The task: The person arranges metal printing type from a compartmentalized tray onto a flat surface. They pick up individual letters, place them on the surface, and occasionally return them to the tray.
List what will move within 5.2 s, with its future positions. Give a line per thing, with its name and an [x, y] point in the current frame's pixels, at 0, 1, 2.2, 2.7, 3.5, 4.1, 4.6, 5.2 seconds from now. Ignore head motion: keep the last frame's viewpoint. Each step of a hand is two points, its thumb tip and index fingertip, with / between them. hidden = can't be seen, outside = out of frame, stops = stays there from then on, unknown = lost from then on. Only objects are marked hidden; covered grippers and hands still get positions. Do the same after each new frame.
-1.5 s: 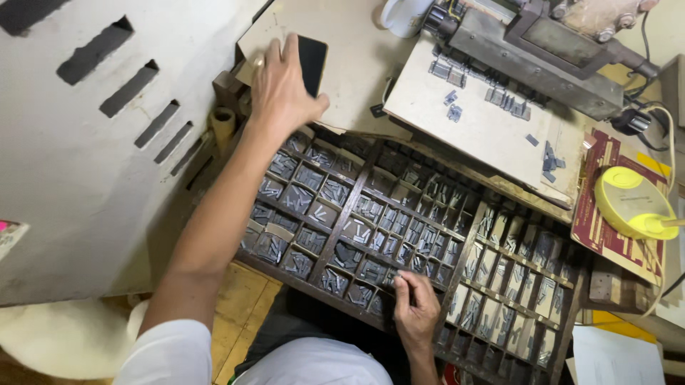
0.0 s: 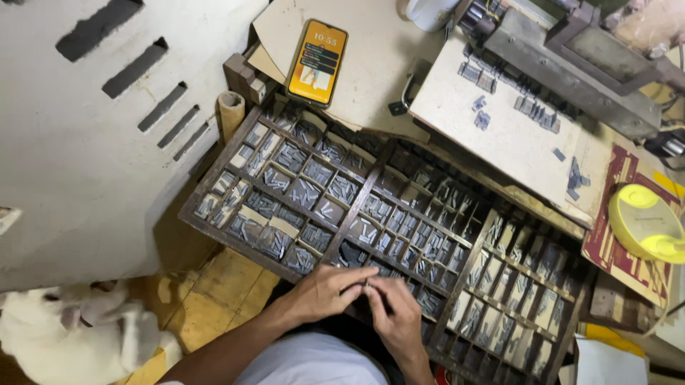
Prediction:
small stack of metal type pieces: [365, 283] [358, 273] [341, 258] [345, 265] [349, 264] [362, 274] [366, 279] [350, 250]
left hand: [360, 287]/[376, 268] [358, 277]/[369, 266] [346, 262]/[349, 241] [345, 265]/[351, 246] [350, 271]/[353, 258] [358, 276]/[366, 252] [351, 283]/[362, 258] [307, 348]/[301, 351]
right hand: [368, 290]/[368, 280] [380, 275]/[379, 271] [402, 251]/[403, 242] [348, 269]/[350, 258] [421, 256]/[431, 245] [365, 276]/[365, 268] [372, 274]/[371, 272] [351, 256]/[351, 246]

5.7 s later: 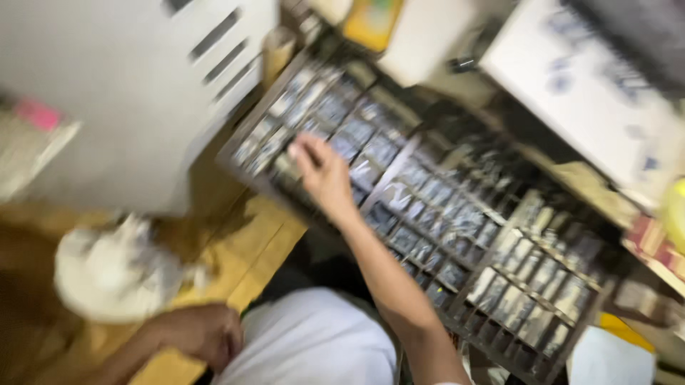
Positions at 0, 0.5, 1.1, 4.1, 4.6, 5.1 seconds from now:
left hand: [218, 367]/[232, 367] [242, 333]/[234, 317] [383, 251]/[388, 251] [351, 81]/[330, 31] [396, 44]/outside [399, 26]/outside
right hand: [294, 151]/[295, 139] [490, 289]/[491, 279] [504, 306]/[504, 304] unknown

